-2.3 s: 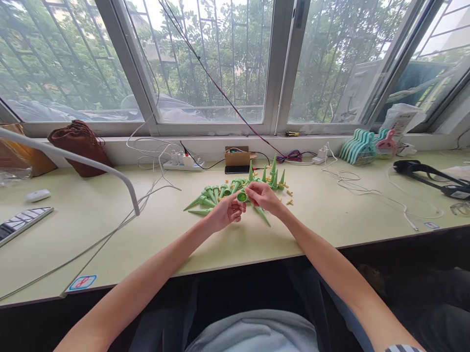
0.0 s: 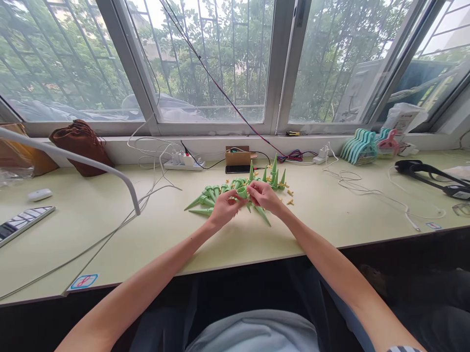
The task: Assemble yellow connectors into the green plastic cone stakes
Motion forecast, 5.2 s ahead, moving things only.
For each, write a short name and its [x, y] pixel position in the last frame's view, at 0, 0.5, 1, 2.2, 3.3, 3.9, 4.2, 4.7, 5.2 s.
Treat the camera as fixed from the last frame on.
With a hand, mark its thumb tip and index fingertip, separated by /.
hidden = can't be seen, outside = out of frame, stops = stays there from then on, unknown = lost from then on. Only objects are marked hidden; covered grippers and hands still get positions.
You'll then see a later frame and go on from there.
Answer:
green plastic cone stake: [244, 198] [235, 199] [244, 195] [241, 193] [245, 197] [242, 192] [234, 193] [241, 194] [244, 197]
left hand: [250, 201]/[243, 202] [248, 196]/[240, 196] [244, 190]/[248, 204] [249, 199]/[243, 201] [245, 193]/[243, 196] [248, 197]/[241, 190] [237, 185]/[238, 198] [241, 188]/[245, 208] [244, 191]/[245, 207]

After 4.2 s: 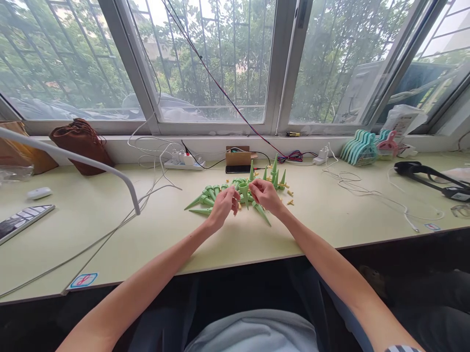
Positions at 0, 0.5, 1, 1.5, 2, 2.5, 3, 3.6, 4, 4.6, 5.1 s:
green plastic cone stake: [234, 193] [241, 195] [244, 197] [240, 190] [240, 194] [237, 194] [248, 201] [243, 193] [243, 194] [241, 191] [242, 196]
left hand: [237, 185]/[238, 198] [241, 188]/[245, 208] [244, 191]/[245, 207] [250, 200]/[243, 202] [243, 192]/[242, 192] [242, 189]/[246, 212] [247, 195]/[243, 206] [249, 200]/[243, 193] [243, 188]/[244, 204] [247, 196]/[240, 207] [247, 199]/[244, 201]

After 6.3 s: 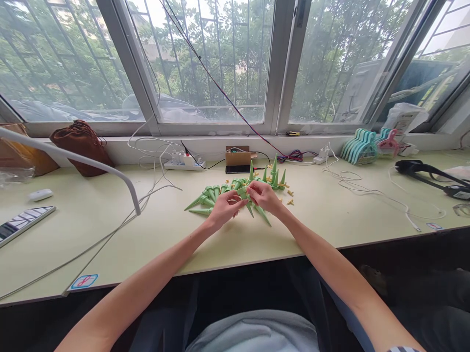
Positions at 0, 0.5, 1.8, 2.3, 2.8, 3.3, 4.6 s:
green plastic cone stake: [246, 199] [242, 192] [240, 190] [242, 195] [236, 195] [247, 198] [246, 196]
left hand: [251, 202]/[239, 204] [250, 199]/[240, 196] [249, 200]/[242, 203] [247, 202]/[247, 200] [245, 195]/[242, 191] [247, 193]/[244, 203] [242, 189]/[239, 199]

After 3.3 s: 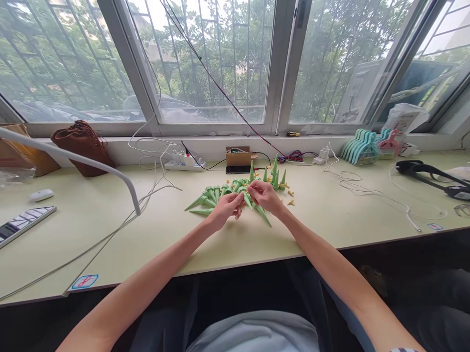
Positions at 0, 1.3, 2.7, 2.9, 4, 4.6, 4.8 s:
right hand: [246, 188]/[250, 194] [247, 187]/[251, 194] [243, 192]/[251, 199] [242, 192]/[250, 198] [236, 207]/[249, 207] stops

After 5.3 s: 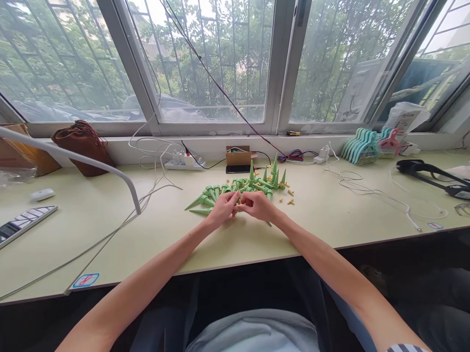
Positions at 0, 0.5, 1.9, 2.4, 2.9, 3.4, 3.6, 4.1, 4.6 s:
small yellow connector: hidden hidden hidden hidden [254, 190] [247, 198] [247, 198] [248, 198] [250, 195]
left hand: [243, 192]/[240, 204] [244, 192]/[240, 204] [247, 201]/[242, 206] [249, 202]/[244, 205] [250, 205]/[245, 203] [247, 202]/[245, 204] stops
right hand: [236, 208]/[247, 207] [236, 207]/[247, 207] [281, 199]/[280, 197] [279, 194]/[277, 192] [255, 194]/[257, 192] [250, 198]/[249, 201] [249, 199]/[250, 201] [249, 199]/[250, 201] [252, 195]/[253, 198]

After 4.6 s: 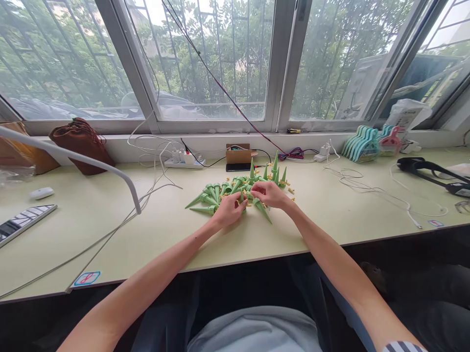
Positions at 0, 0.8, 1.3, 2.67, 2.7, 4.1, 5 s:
left hand: [248, 201]/[246, 205] [244, 191]/[239, 195] stops

